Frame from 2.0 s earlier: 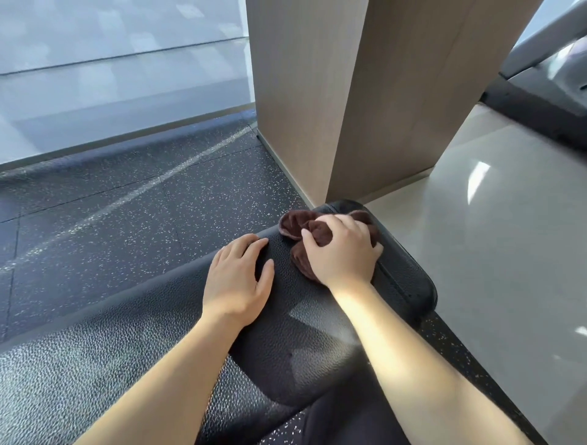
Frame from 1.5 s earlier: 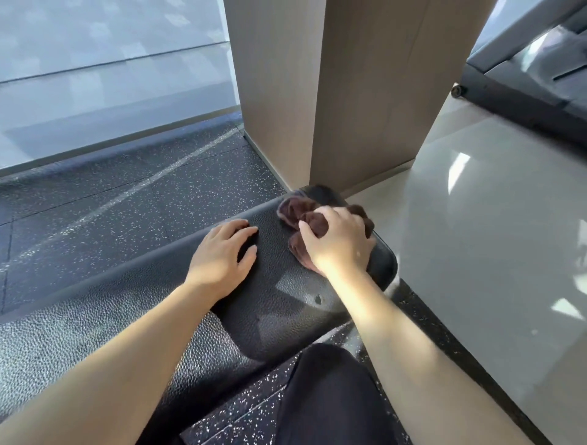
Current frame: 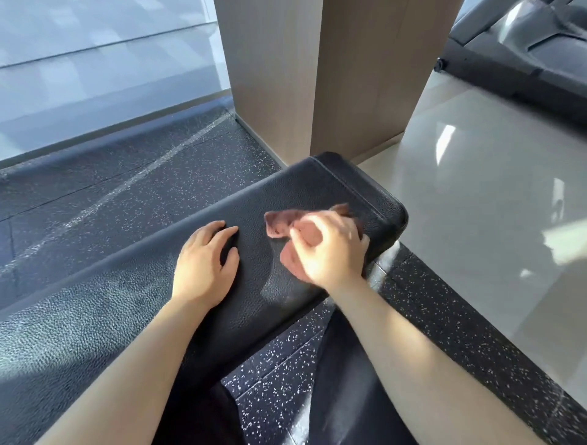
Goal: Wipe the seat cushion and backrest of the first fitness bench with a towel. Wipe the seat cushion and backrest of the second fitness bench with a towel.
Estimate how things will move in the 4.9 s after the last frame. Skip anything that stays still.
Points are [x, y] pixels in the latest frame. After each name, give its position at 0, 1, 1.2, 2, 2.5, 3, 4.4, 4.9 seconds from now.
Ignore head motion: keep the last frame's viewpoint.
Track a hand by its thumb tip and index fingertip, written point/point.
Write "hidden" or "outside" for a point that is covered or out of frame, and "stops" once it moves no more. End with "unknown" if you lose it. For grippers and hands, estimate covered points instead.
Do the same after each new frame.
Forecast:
brown towel: [307, 239] [248, 278] [243, 278] [218, 299] [215, 299] [208, 322] hidden hidden
left hand: [233, 249]/[233, 230] [166, 288]/[169, 266] [166, 284]/[169, 264] [145, 320]/[153, 295] [146, 319]/[152, 294] [120, 339]/[134, 307] unknown
right hand: [295, 228]/[306, 223] [226, 279]/[237, 264] [219, 273]/[231, 260] [182, 311]/[203, 260] [179, 318]/[208, 273] [178, 325]/[206, 301] unknown

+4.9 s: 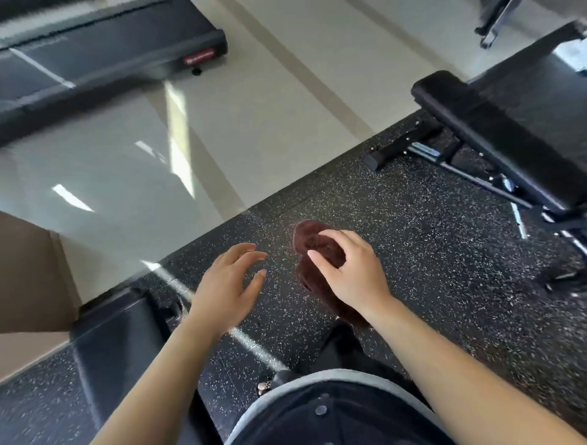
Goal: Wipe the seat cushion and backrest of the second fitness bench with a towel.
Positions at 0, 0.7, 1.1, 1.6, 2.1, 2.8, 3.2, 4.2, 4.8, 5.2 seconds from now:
brown towel: [323, 264] [442, 156] [426, 77] [454, 39] outside [487, 10] [472, 61] [454, 93] [448, 91] [453, 85]
left hand: [266, 270]/[266, 257] [417, 137]/[408, 139] [403, 59]/[397, 68] [433, 10]/[432, 22] outside outside/[479, 3] [459, 48]/[464, 50] [445, 83]/[449, 80] [440, 81]/[443, 80] [436, 80]/[440, 78]
right hand: [312, 250]/[318, 235] [440, 140]/[439, 138] [424, 60]/[423, 67] [454, 27]/[459, 31] outside outside/[494, 8] [476, 54]/[482, 58] [449, 86]/[459, 89] [446, 84]/[452, 88] [452, 77]/[457, 80]

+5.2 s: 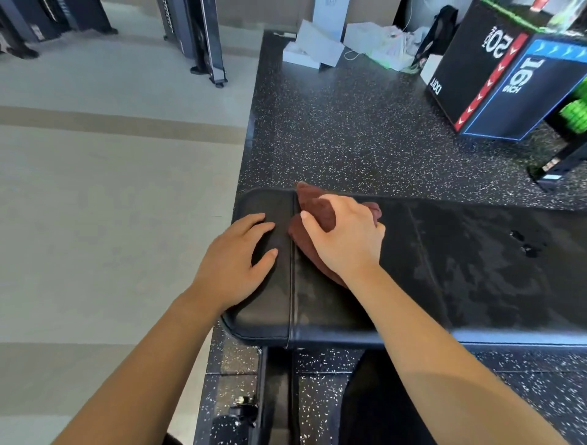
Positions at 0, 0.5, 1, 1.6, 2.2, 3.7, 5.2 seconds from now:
brown towel: [323, 223] [296, 210] [268, 198] [234, 221] [293, 281] [339, 250] [388, 209]
left hand: [276, 250]/[272, 224] [252, 259]/[246, 227] [210, 251]/[209, 232] [172, 249]/[174, 230] [238, 260]/[247, 244] [284, 241]/[290, 226] [340, 209]/[333, 193]
right hand: [305, 210]/[317, 202] [278, 191]/[290, 188] [249, 176]/[264, 174] [202, 215]/[218, 207] [280, 267]/[288, 256] [332, 227]/[342, 220] [381, 185]/[389, 185]

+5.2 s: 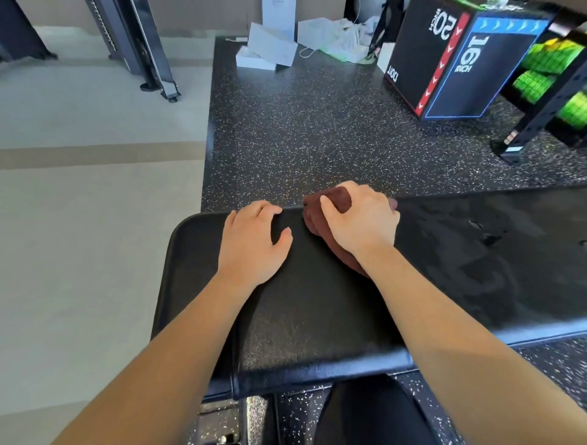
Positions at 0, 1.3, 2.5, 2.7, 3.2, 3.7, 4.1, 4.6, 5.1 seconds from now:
brown towel: [338, 218] [384, 281] [423, 247] [411, 234] [379, 210] [414, 214] [435, 299] [434, 296] [479, 270]
left hand: [286, 227]/[278, 208] [284, 242]/[294, 227] [349, 242]/[335, 222] [348, 242]/[335, 222] [329, 214]/[319, 201] [331, 215]/[322, 203] [346, 259]/[338, 241] [341, 259]/[337, 241] [372, 250]/[365, 237]
right hand: [325, 195]/[336, 192] [380, 256]/[390, 246] [402, 240]/[412, 219] [384, 226]/[397, 208] [360, 191]/[367, 187] [403, 195]/[407, 191] [423, 293]/[420, 281] [421, 289]/[425, 272] [471, 252]/[474, 241]

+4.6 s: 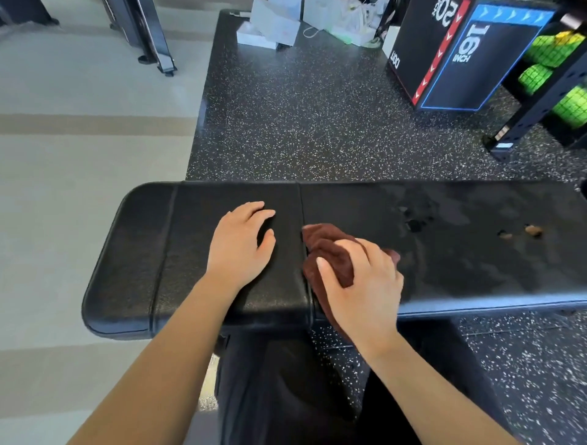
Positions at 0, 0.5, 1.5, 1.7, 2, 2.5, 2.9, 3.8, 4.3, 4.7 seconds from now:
brown towel: [338, 266] [389, 248] [380, 214] [365, 199] [355, 188] [364, 185] [437, 187] [444, 193] [475, 249] [459, 256]
left hand: [268, 230]/[270, 215] [295, 224]/[295, 213] [342, 220]/[331, 195] [336, 208]/[323, 188] [331, 208]/[319, 190] [348, 198]/[335, 179] [372, 191]/[354, 178] [420, 213]/[402, 195] [407, 209]/[404, 193] [404, 219]/[403, 199]
right hand: [325, 259]/[337, 245] [382, 231]/[391, 223] [374, 198]/[381, 189] [358, 178]/[366, 172] [346, 170]/[356, 167] [359, 164]/[364, 164] [433, 165]/[438, 166] [440, 173]/[441, 171] [467, 239]/[469, 232] [456, 238]/[461, 234]

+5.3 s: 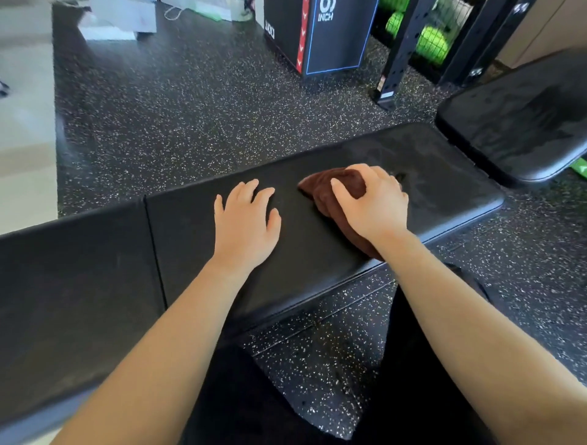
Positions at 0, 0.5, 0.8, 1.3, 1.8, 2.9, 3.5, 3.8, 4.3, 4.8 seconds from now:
brown towel: [344, 197] [367, 194] [358, 164] [378, 178] [362, 162] [387, 157] [423, 148] [404, 127] [420, 148] [425, 144]
left hand: [272, 209]/[269, 188] [300, 203]/[290, 186] [320, 197]/[301, 184] [320, 197]/[303, 189] [318, 198]/[302, 186] [320, 150]/[315, 145] [361, 147]/[352, 138] stops
right hand: [335, 178]/[344, 173] [356, 181]/[355, 171] [350, 148]/[349, 142] [368, 168]/[366, 159] [354, 148]/[353, 141] [381, 139]/[382, 135] [420, 132]/[425, 127] [399, 109]/[403, 110] [415, 131]/[420, 127] [425, 129]/[429, 126]

